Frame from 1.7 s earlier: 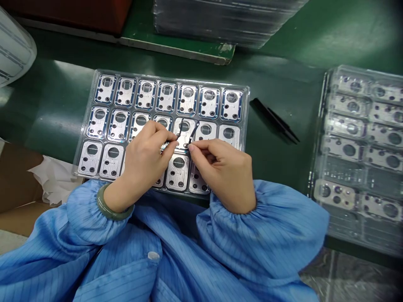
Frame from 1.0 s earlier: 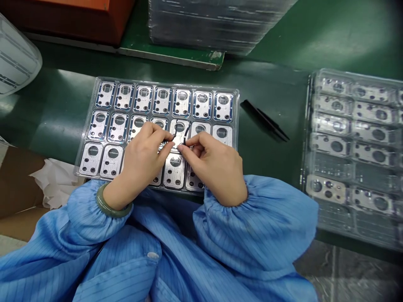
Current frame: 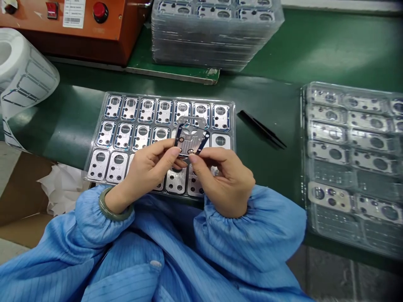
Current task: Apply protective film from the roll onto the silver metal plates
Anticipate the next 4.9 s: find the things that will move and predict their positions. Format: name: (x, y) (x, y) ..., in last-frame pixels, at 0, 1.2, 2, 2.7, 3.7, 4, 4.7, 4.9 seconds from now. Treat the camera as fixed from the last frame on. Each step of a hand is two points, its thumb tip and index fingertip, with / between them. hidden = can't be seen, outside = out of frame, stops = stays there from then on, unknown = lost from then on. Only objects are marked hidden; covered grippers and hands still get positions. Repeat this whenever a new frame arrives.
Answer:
silver metal plate: (191, 139) (182, 143) (173, 149) (170, 153) (168, 154) (166, 156) (171, 161) (179, 175)
dark-edged protective film: (191, 142) (183, 146) (174, 152) (172, 155) (169, 157) (167, 157) (173, 162) (180, 177)
left hand: (180, 149)/(185, 149) (171, 147)/(172, 148) (164, 144)/(168, 137) (160, 146)/(167, 142) (161, 142)/(163, 149) (163, 143)/(164, 151) (165, 148)/(168, 155) (178, 161)/(177, 168)
right hand: (193, 155)/(192, 154) (186, 161)/(186, 162) (181, 165)/(181, 167) (178, 168)/(179, 170) (180, 171)/(177, 164) (180, 170)/(179, 162) (181, 165)/(182, 172) (189, 162)/(186, 169)

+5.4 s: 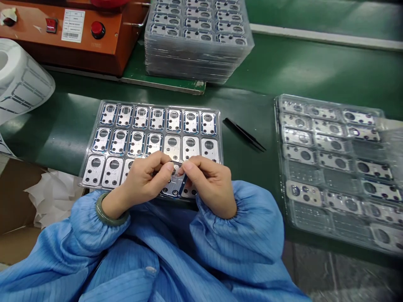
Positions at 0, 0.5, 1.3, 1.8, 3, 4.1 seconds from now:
silver metal plate: (174, 180) (170, 169) (162, 171) (163, 160) (175, 145) (175, 145)
dark-edged protective film: (175, 181) (171, 169) (164, 170) (164, 160) (175, 146) (175, 146)
left hand: (173, 165)/(169, 174) (164, 156)/(165, 163) (161, 160)/(163, 169) (154, 143)/(160, 148) (172, 138)/(169, 131) (195, 185)/(196, 178)
right hand: (183, 162)/(180, 175) (170, 171)/(177, 181) (164, 175)/(174, 186) (169, 169)/(172, 179) (201, 155)/(195, 160) (243, 159)/(236, 161)

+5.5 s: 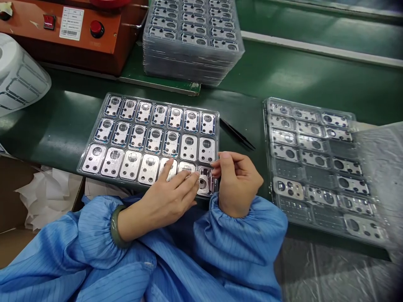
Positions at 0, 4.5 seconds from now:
left hand: (195, 199)/(199, 183) (65, 149)/(56, 139)
right hand: (222, 152)/(218, 156) (188, 152)/(185, 149)

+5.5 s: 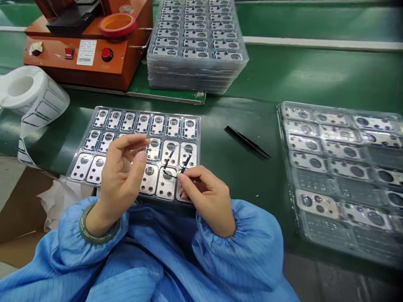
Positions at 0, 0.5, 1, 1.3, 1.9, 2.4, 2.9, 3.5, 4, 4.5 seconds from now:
dark-edged protective film: (176, 166) (174, 161) (175, 161) (176, 161) (175, 161) (174, 156) (171, 155) stops
right hand: (179, 175)/(181, 181) (175, 175)/(177, 179) (176, 173)/(178, 178) (177, 174)/(179, 180) (177, 176)/(179, 182) (179, 166)/(179, 171) (178, 160)/(178, 168) stops

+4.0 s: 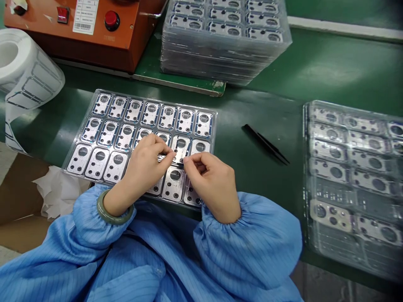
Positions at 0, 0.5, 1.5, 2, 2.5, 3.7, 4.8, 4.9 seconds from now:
silver metal plate: (181, 149) (181, 149) (181, 149) (181, 149) (181, 149) (192, 149) (179, 154) (178, 154)
dark-edged protective film: (180, 153) (180, 152) (179, 152) (179, 152) (180, 151) (193, 150) (180, 157) (179, 157)
left hand: (171, 152)/(171, 156) (171, 152)/(172, 155) (170, 154)/(170, 154) (170, 154)/(170, 154) (170, 155)/(169, 154) (179, 158)/(177, 141) (168, 160)/(175, 156) (167, 159)/(173, 154)
right hand: (187, 159)/(187, 167) (187, 159)/(186, 168) (185, 161)/(185, 167) (185, 161)/(185, 167) (182, 160)/(186, 168) (192, 164)/(193, 168) (183, 170)/(184, 176) (182, 171)/(183, 176)

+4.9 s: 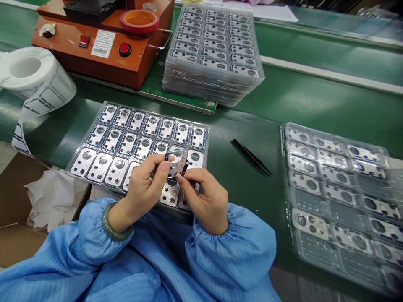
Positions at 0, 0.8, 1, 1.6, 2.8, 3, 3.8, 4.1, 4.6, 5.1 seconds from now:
silver metal plate: (176, 161) (172, 168) (171, 169) (166, 171) (167, 171) (164, 169) (169, 175) (174, 180) (176, 186) (176, 185)
dark-edged protective film: (177, 164) (173, 170) (173, 171) (168, 173) (169, 173) (165, 170) (170, 176) (175, 181) (178, 186) (177, 186)
black tweezers: (251, 157) (251, 157) (251, 157) (251, 157) (251, 157) (251, 157) (247, 155) (256, 159) (231, 169) (232, 172)
left hand: (167, 164)/(172, 160) (165, 167)/(171, 158) (165, 168)/(171, 159) (159, 161)/(165, 158) (160, 160)/(164, 158) (158, 158)/(162, 157) (163, 161)/(167, 167) (171, 168)/(173, 171) (176, 173)/(179, 175) (176, 173)/(179, 174)
right hand: (180, 176)/(181, 180) (175, 180)/(176, 182) (174, 179)/(176, 183) (175, 184)/(174, 188) (180, 191)/(175, 179) (186, 188)/(179, 177) (242, 162)/(246, 162) (231, 156)/(236, 158) (209, 169)/(216, 162) (208, 171)/(216, 164)

